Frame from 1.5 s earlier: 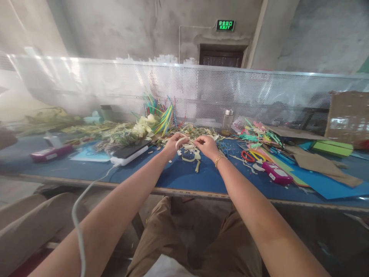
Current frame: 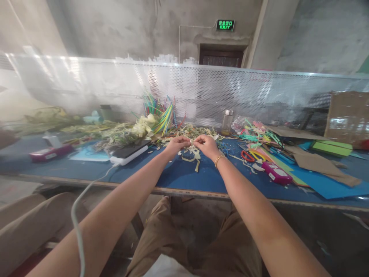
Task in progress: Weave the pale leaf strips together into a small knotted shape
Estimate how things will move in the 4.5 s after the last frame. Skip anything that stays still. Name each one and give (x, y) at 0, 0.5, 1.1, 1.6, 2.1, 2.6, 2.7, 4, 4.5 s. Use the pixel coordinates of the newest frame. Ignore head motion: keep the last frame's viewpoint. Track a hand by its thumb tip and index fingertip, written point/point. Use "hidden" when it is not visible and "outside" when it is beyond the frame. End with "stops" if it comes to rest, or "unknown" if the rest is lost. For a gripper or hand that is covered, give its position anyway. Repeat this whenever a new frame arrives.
right hand: (193, 143)/(195, 144) (194, 143)/(196, 145) (193, 144)/(195, 144) (192, 144)/(194, 146) (191, 146)/(190, 143) (189, 144)/(187, 145) (191, 142)/(190, 142) (191, 142)/(192, 144) (191, 143)/(194, 146)

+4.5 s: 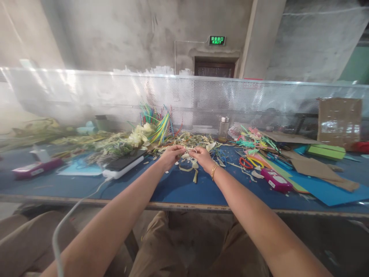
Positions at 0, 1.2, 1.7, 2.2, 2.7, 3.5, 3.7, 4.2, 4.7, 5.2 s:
left hand: (187, 151)/(184, 150) (187, 154)/(184, 154) (186, 154)/(184, 154) (189, 158)/(188, 157) (189, 158)/(188, 152) (190, 152)/(189, 152) (190, 152)/(188, 151) (186, 149)/(184, 150) (183, 147)/(182, 148) (187, 151)/(185, 150)
right hand: (189, 152)/(192, 156) (192, 150)/(188, 150) (188, 156)/(186, 155) (189, 155)/(189, 153) (190, 152)/(193, 154) (190, 149)/(194, 151) (189, 149)/(193, 151) (189, 152)/(192, 149) (187, 153)/(184, 151) (188, 150)/(189, 156)

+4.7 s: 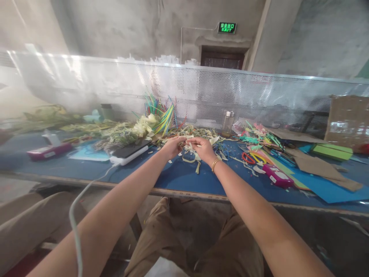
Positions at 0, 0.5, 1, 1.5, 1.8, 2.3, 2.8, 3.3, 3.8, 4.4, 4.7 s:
pale leaf strips being woven: (188, 141) (191, 142) (192, 144) (192, 145) (192, 143) (196, 145) (198, 147) (197, 144) (186, 142) (185, 139) (193, 139)
left hand: (187, 139)/(185, 140) (191, 142)/(188, 142) (193, 144)/(189, 142) (193, 146)/(190, 143) (193, 145)/(190, 143) (195, 149)/(193, 147) (196, 153)/(195, 151) (194, 146)/(191, 147) (190, 142)/(188, 141) stops
right hand: (191, 145)/(188, 143) (192, 142)/(192, 148) (194, 147)/(194, 147) (195, 147)/(195, 149) (192, 142)/(194, 147) (201, 135)/(200, 143) (201, 138)/(204, 139) (206, 136)/(206, 137) (187, 144)/(185, 145) (185, 146)/(184, 146) (202, 133)/(201, 136)

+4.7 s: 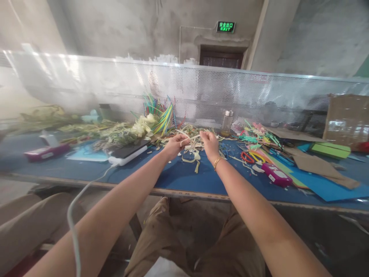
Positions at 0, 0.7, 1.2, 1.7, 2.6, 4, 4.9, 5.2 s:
left hand: (190, 141)/(187, 140) (190, 142)/(189, 141) (189, 140)/(187, 139) (188, 139)/(186, 140) (193, 146)/(191, 147) (193, 148)/(192, 148) (191, 143)/(190, 141) (191, 142)/(190, 143)
right hand: (201, 132)/(200, 136) (195, 137)/(197, 143) (187, 144)/(190, 147) (186, 148)/(188, 150) (195, 137)/(197, 133) (192, 142)/(194, 144) (189, 145)/(191, 150) (187, 148)/(190, 151)

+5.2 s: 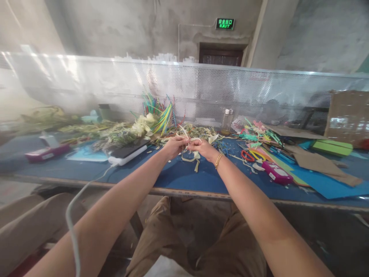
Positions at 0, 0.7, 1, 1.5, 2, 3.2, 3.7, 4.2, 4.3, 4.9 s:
left hand: (190, 141)/(189, 142) (191, 142)/(188, 142) (191, 143)/(188, 144) (192, 144)/(191, 146) (192, 142)/(192, 146) (192, 141)/(191, 141) (193, 142)/(193, 143) (193, 142)/(193, 143) (193, 142)/(194, 142) (193, 146)/(192, 149)
right hand: (187, 147)/(190, 150) (193, 140)/(195, 144) (194, 140)/(195, 144) (195, 138)/(194, 142) (199, 136)/(197, 138) (195, 135)/(197, 138) (195, 137)/(197, 138) (194, 138)/(196, 139) (194, 138)/(196, 139) (191, 142)/(193, 144)

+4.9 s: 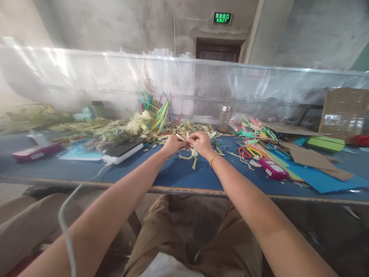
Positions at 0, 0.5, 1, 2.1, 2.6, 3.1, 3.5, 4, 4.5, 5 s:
left hand: (190, 144)/(189, 147) (190, 141)/(190, 138) (189, 140)/(188, 140) (190, 144)/(189, 144) (187, 140)/(189, 139) (189, 142)/(188, 139) (188, 139)/(187, 139) (189, 141)/(188, 139) (189, 140)/(186, 139) (188, 142)/(184, 143)
right hand: (188, 140)/(190, 141) (192, 137)/(193, 141) (191, 139)/(192, 143) (191, 139)/(193, 141) (192, 141)/(191, 140) (189, 140)/(191, 141) (197, 135)/(196, 133) (192, 137)/(192, 139) (193, 137)/(190, 136) (191, 141)/(185, 141)

